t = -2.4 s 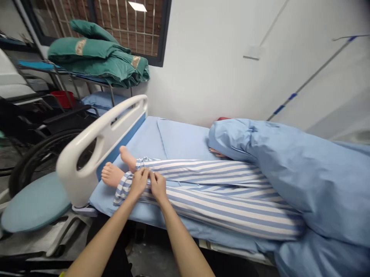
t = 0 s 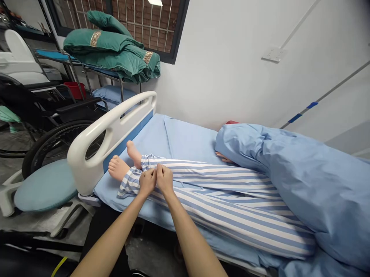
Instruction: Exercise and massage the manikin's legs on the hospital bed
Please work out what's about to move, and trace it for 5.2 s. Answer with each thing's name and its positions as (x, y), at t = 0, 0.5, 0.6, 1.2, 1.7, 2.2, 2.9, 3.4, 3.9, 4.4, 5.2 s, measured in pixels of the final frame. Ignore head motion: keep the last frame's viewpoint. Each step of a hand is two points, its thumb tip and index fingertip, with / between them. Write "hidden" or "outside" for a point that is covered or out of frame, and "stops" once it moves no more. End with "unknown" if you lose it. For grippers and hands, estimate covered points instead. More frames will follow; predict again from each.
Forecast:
left hand: (157, 169)/(158, 177) (164, 163)/(160, 172) (166, 164)/(161, 172) (164, 171)/(166, 176) (168, 172)/(168, 178) (174, 173)/(174, 180) (175, 175)/(174, 181) (185, 173)/(184, 181) (188, 178)/(187, 185) (194, 180)/(192, 187) (199, 181)/(195, 189)
right hand: (159, 165)/(157, 175) (165, 168)/(158, 175) (166, 168)/(159, 176) (169, 169)/(163, 175) (172, 173)/(165, 178) (179, 173)/(171, 178) (181, 175)/(174, 180) (190, 175)/(183, 181) (193, 176)/(185, 182) (199, 180)/(190, 184) (205, 179)/(196, 185)

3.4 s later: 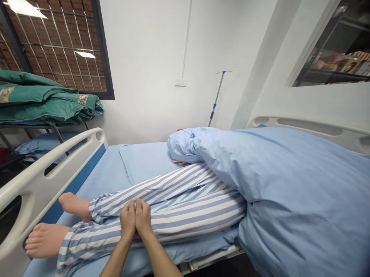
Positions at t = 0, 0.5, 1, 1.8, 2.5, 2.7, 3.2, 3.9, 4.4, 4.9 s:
left hand: (134, 199)/(136, 208) (138, 203)/(140, 211) (144, 202)/(145, 210) (149, 200)/(149, 211) (158, 194)/(158, 204) (160, 197)/(161, 206) (162, 199)/(163, 208) (172, 194)/(173, 203) (173, 198)/(174, 207) (177, 195)/(178, 204)
right hand: (139, 199)/(134, 209) (139, 199)/(136, 209) (148, 200)/(142, 208) (152, 196)/(148, 206) (163, 195)/(160, 205) (164, 195)/(162, 203) (167, 194)/(164, 204) (177, 192)/(177, 202) (177, 191)/(176, 203) (183, 194)/(179, 204)

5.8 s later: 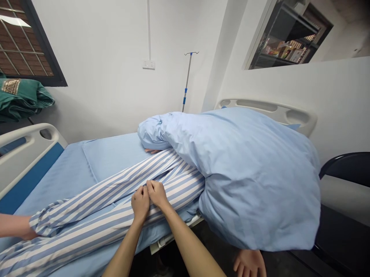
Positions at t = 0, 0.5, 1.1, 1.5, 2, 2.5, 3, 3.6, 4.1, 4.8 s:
left hand: (145, 187)/(147, 195) (152, 178)/(154, 187) (156, 181)/(158, 190) (161, 174)/(163, 182) (163, 177)/(166, 185) (168, 176)/(169, 184) (171, 173)/(173, 182) (173, 174)/(176, 181) (178, 164)/(181, 171) (179, 170)/(183, 175)
right hand: (149, 180)/(149, 191) (156, 176)/(157, 186) (159, 176)/(159, 185) (166, 174)/(164, 182) (165, 171)/(167, 180) (171, 171)/(171, 180) (176, 168)/(176, 177) (176, 167)/(177, 176) (183, 164)/(181, 172) (184, 162)/(184, 170)

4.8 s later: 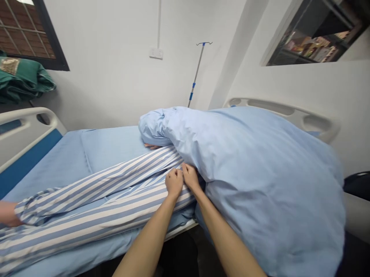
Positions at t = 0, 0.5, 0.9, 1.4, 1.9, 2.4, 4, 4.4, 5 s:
left hand: (178, 170)/(181, 176) (133, 180)/(130, 190) (31, 216)/(22, 231) (30, 214)/(42, 218) (20, 222)/(34, 219) (3, 210)/(9, 226) (45, 208)/(53, 218) (49, 209)/(61, 213) (56, 200)/(58, 212)
right hand: (184, 162)/(183, 170) (182, 165)/(185, 173) (181, 166)/(183, 174) (114, 178)/(119, 187) (12, 219)/(8, 235) (25, 212)/(16, 227) (53, 202)/(45, 216) (52, 204)/(49, 216) (66, 198)/(59, 212)

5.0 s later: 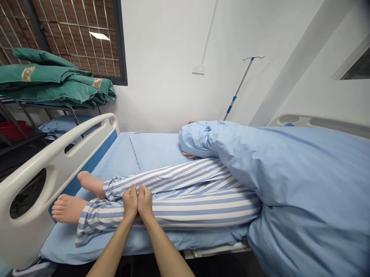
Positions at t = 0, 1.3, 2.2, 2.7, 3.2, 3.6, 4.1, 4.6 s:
left hand: (137, 184)/(138, 195) (152, 185)/(153, 195) (161, 184)/(162, 194) (165, 185)/(167, 194) (168, 188)/(168, 198) (177, 183)/(177, 192) (181, 188)/(182, 196) (186, 188)/(186, 198)
right hand: (142, 185)/(138, 195) (157, 183)/(152, 193) (164, 185)/(158, 193) (169, 184)/(164, 192) (171, 188)/(167, 195) (181, 184)/(177, 193) (185, 182)/(183, 192) (192, 186)/(187, 196)

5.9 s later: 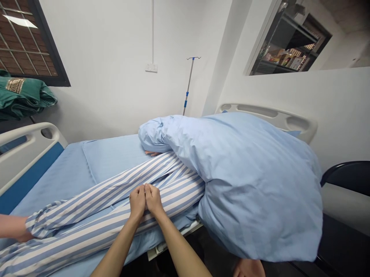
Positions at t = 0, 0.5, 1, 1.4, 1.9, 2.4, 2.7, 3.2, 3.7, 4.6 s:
left hand: (144, 185)/(146, 193) (146, 186)/(149, 194) (151, 187)/(152, 196) (156, 181)/(157, 190) (160, 184)/(161, 194) (165, 177)/(166, 186) (168, 177)/(170, 185) (170, 179)/(172, 186) (175, 171)/(177, 179) (160, 181)/(160, 190)
right hand: (147, 184)/(143, 193) (149, 182)/(146, 193) (154, 182)/(153, 192) (160, 180)/(160, 189) (161, 177)/(163, 187) (169, 174)/(169, 184) (171, 174)/(170, 183) (174, 172)/(173, 181) (179, 170)/(178, 178) (181, 169)/(184, 177)

